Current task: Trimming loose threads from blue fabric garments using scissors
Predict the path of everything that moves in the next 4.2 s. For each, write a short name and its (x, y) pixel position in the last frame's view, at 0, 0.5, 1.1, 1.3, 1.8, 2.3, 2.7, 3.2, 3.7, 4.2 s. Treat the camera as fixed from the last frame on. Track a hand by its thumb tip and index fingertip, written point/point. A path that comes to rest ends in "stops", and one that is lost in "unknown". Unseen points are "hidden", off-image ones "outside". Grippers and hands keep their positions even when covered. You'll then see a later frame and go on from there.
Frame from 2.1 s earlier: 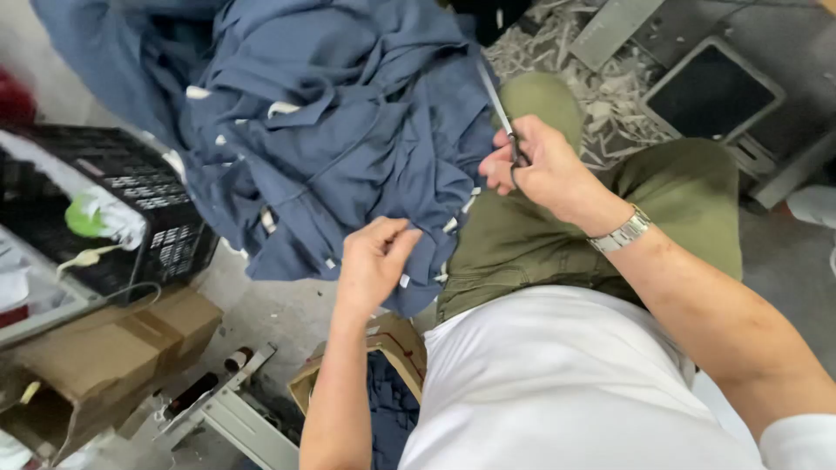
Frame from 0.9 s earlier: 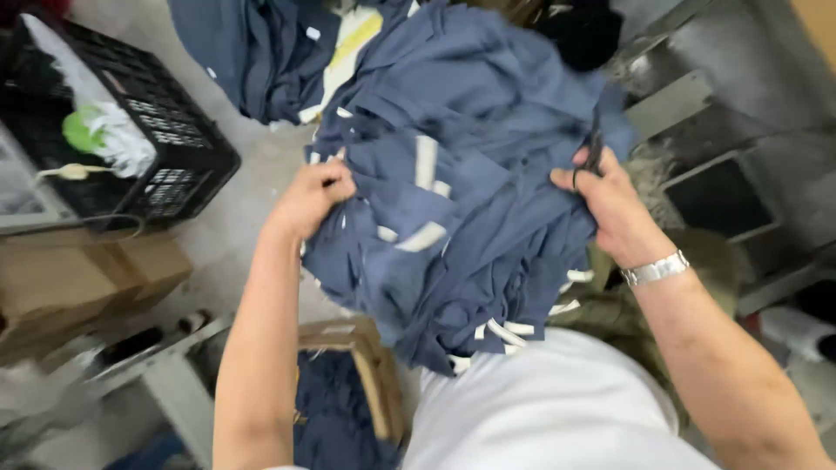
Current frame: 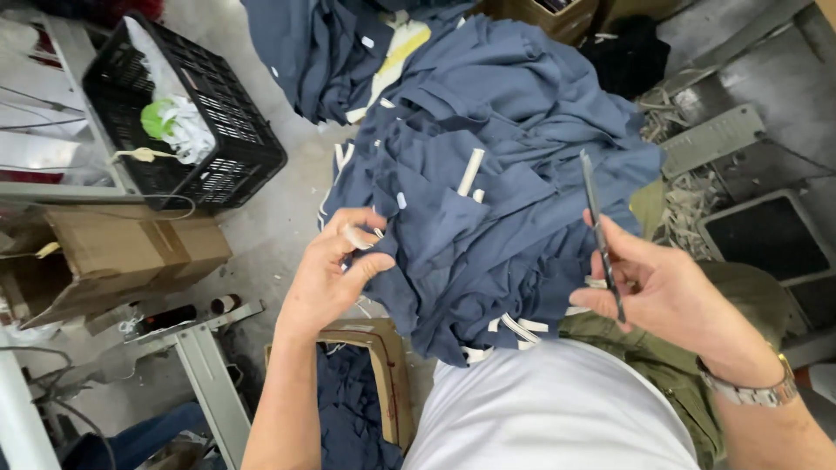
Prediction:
black-handled metal scissors: (601, 238) (524, 271) (485, 262) (490, 262) (476, 268) (473, 276) (500, 214) (470, 256) (460, 262) (468, 264)
pile of blue garments with white tapes: (483, 183) (482, 185) (482, 182) (481, 182) (485, 182) (494, 181) (492, 181) (486, 180) (485, 180) (500, 174)
left hand: (391, 257)/(372, 255) (390, 241)/(396, 234) (413, 256)/(415, 251) (415, 258)/(417, 255) (425, 269)/(423, 269) (425, 274)/(420, 274) (397, 266)/(392, 257) (401, 255)/(404, 241) (415, 264)/(418, 253) (421, 265)/(415, 273)
right hand: (579, 301)/(579, 216) (524, 333)/(505, 247) (516, 347)/(471, 246) (517, 343)/(476, 246) (504, 347)/(457, 252) (492, 348)/(452, 257) (510, 283)/(492, 194) (495, 337)/(455, 239) (485, 346)/(439, 248) (491, 332)/(445, 250)

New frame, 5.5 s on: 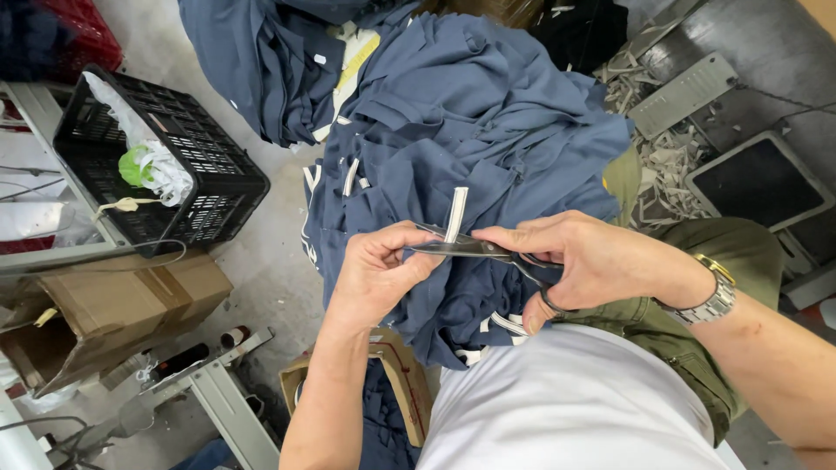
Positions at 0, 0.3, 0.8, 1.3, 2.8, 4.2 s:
black-handled metal scissors: (491, 249) (491, 253) (500, 262) (514, 248) (589, 195) (440, 209)
pile of blue garments with white tapes: (460, 176) (468, 177) (470, 176) (470, 181) (500, 180) (441, 180)
left hand: (440, 254)/(443, 242) (444, 254)/(449, 248) (438, 261)/(444, 258) (434, 254)/(438, 241) (446, 217)/(394, 153) (429, 277)/(421, 274)
right hand: (525, 334)/(470, 236) (521, 344)/(467, 233) (520, 333)/(470, 253) (542, 337)/(494, 228) (577, 263)/(585, 184) (456, 251)/(432, 211)

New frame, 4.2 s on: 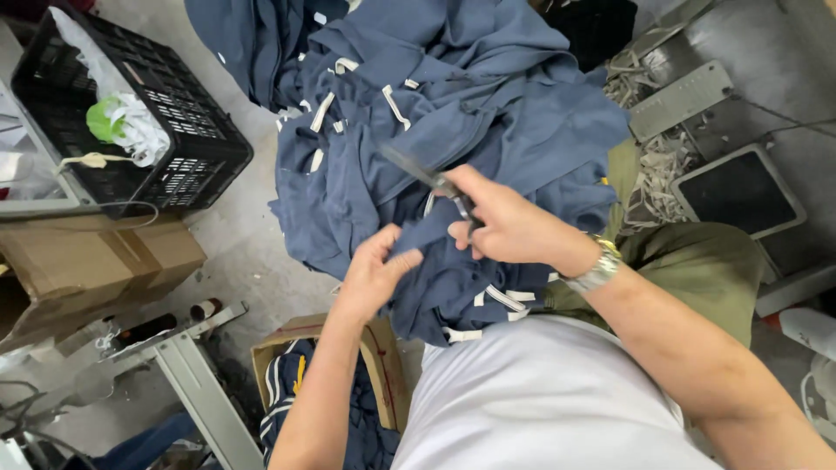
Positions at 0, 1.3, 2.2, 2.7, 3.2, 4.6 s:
black-handled metal scissors: (441, 184) (444, 199) (494, 256) (474, 254) (489, 265) (530, 210)
left hand: (421, 255)/(413, 252) (407, 240)/(418, 246) (420, 241)/(433, 233) (432, 249)/(441, 244) (423, 235)/(431, 233) (419, 244)/(426, 232)
right hand: (454, 229)/(432, 186) (425, 245)/(444, 253) (518, 339)/(472, 233) (492, 339)/(454, 231) (502, 353)/(471, 243) (528, 277)/(521, 182)

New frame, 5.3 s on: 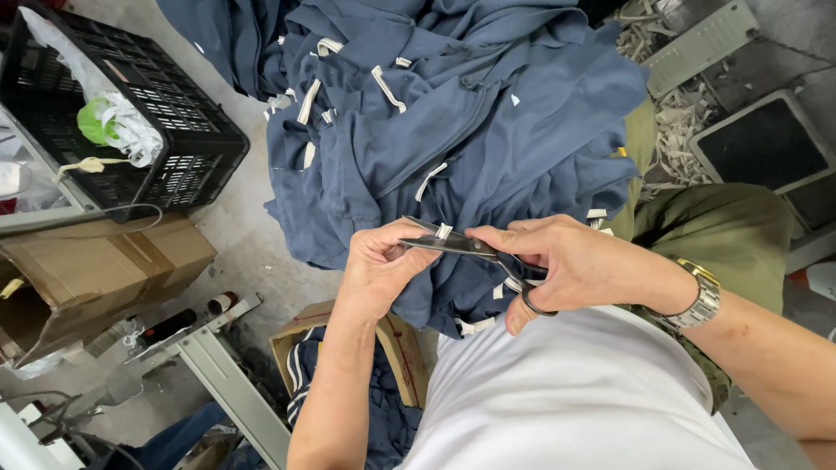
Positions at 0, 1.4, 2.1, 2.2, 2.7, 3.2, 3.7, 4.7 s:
black-handled metal scissors: (478, 247) (575, 154) (554, 94) (584, 86) (547, 147) (584, 197) (597, 201) (624, 126)
pile of blue garments with white tapes: (447, 137) (456, 145) (438, 127) (442, 134) (442, 120) stops
left hand: (438, 250)/(440, 240) (385, 160)/(381, 152) (442, 161)/(442, 166) (451, 196)/(450, 191) (425, 198)/(424, 198) (432, 195)/(412, 167) (379, 182)/(371, 174) (547, 216)/(553, 207)
right hand: (506, 334)/(459, 229) (553, 197)/(562, 157) (548, 137)/(558, 111) (567, 152)/(579, 112) (530, 200)/(536, 178) (560, 229)/(562, 224) (579, 246)/(573, 238) (577, 191)/(585, 154)

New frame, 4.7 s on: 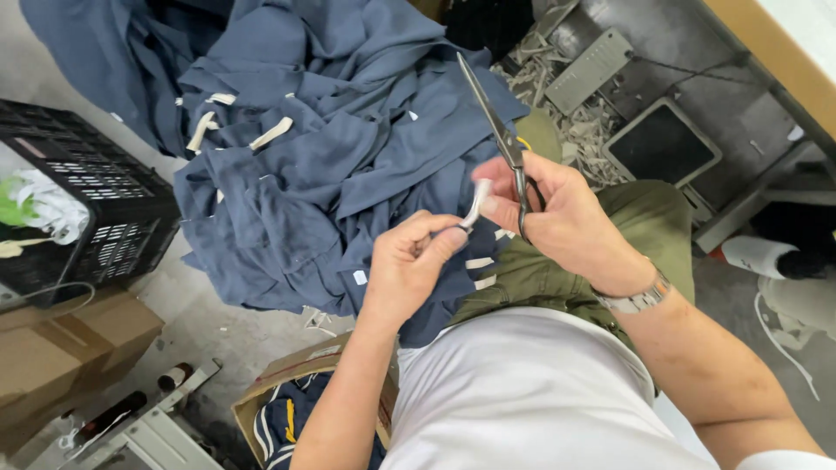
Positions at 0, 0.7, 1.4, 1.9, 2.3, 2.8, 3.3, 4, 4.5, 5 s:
black-handled metal scissors: (508, 146) (491, 243) (489, 255) (456, 203) (456, 185) (508, 230) (489, 241) (499, 259) (519, 210) (497, 172)
pile of blue garments with white tapes: (350, 157) (355, 157) (363, 156) (367, 154) (367, 152) (362, 153) (362, 153) (371, 154) (373, 156) (366, 151)
left hand: (463, 233)/(466, 225) (446, 241)/(450, 242) (450, 249)/(445, 260) (422, 255)/(429, 246) (424, 233)/(427, 229) (434, 230)/(443, 220) (439, 231)/(447, 225) (445, 249)/(454, 250) (447, 227)/(450, 243) (435, 216)/(437, 193)
right hand: (481, 207)/(483, 174) (518, 330)/(471, 224) (515, 328)/(458, 243) (450, 259)/(426, 184) (442, 237)/(447, 231) (530, 310)/(488, 209) (514, 331)/(467, 219) (521, 342)/(467, 240) (515, 283)/(492, 199) (474, 225)/(466, 175)

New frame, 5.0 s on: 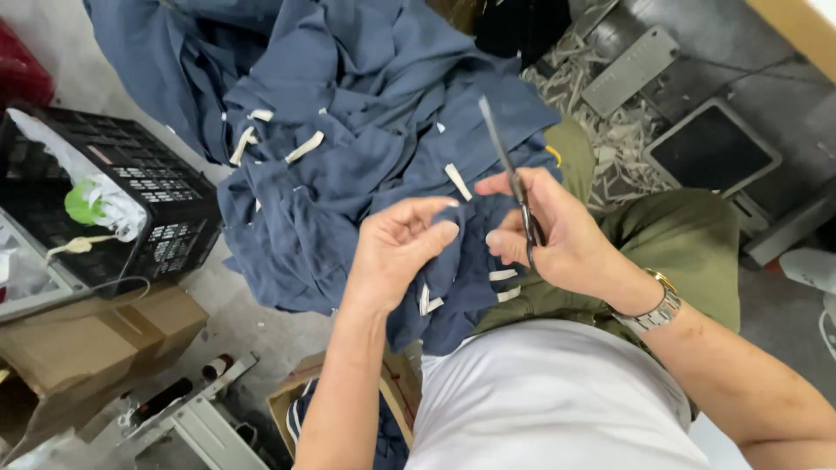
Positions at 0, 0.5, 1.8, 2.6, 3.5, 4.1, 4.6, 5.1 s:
black-handled metal scissors: (516, 187) (518, 235) (443, 208) (421, 205) (472, 283) (457, 279) (464, 267) (454, 299)
pile of blue garments with white tapes: (387, 167) (393, 168) (394, 174) (383, 180) (376, 185) stops
left hand: (453, 229)/(455, 207) (480, 229)/(477, 213) (402, 305)/(400, 293) (414, 328)/(403, 290) (368, 298)/(368, 290) (373, 292)/(369, 288) (395, 312)/(376, 290) (370, 300)/(368, 285)
right hand: (491, 239)/(485, 190) (532, 324)/(495, 214) (448, 250)/(439, 222) (403, 264)/(410, 228) (513, 354)/(451, 269) (494, 345)/(442, 271) (496, 335)/(449, 256) (490, 369)/(433, 286)

